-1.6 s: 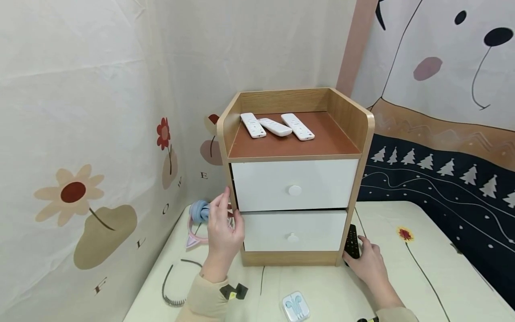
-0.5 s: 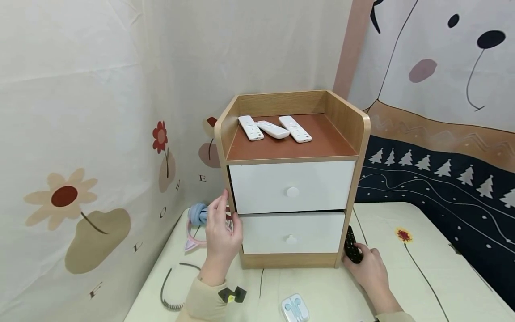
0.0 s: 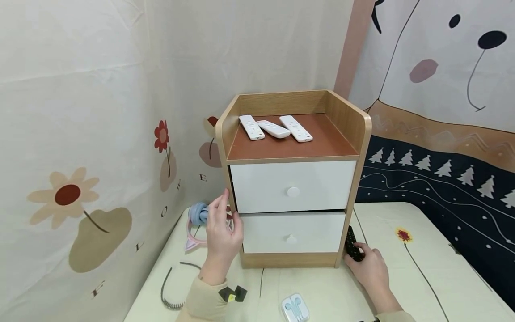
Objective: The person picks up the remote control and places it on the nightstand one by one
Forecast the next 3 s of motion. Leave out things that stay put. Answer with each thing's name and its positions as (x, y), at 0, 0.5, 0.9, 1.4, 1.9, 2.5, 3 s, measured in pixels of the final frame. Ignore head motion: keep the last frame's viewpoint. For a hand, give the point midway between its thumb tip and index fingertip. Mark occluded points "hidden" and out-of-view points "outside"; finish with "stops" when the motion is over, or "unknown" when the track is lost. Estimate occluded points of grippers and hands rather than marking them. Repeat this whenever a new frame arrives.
black remote control: (353, 245) (356, 238) (363, 218) (375, 180) (380, 146) (380, 101) (352, 104)
right hand: (345, 251) (348, 244) (357, 221) (368, 184) (373, 150) (378, 106) (349, 112)

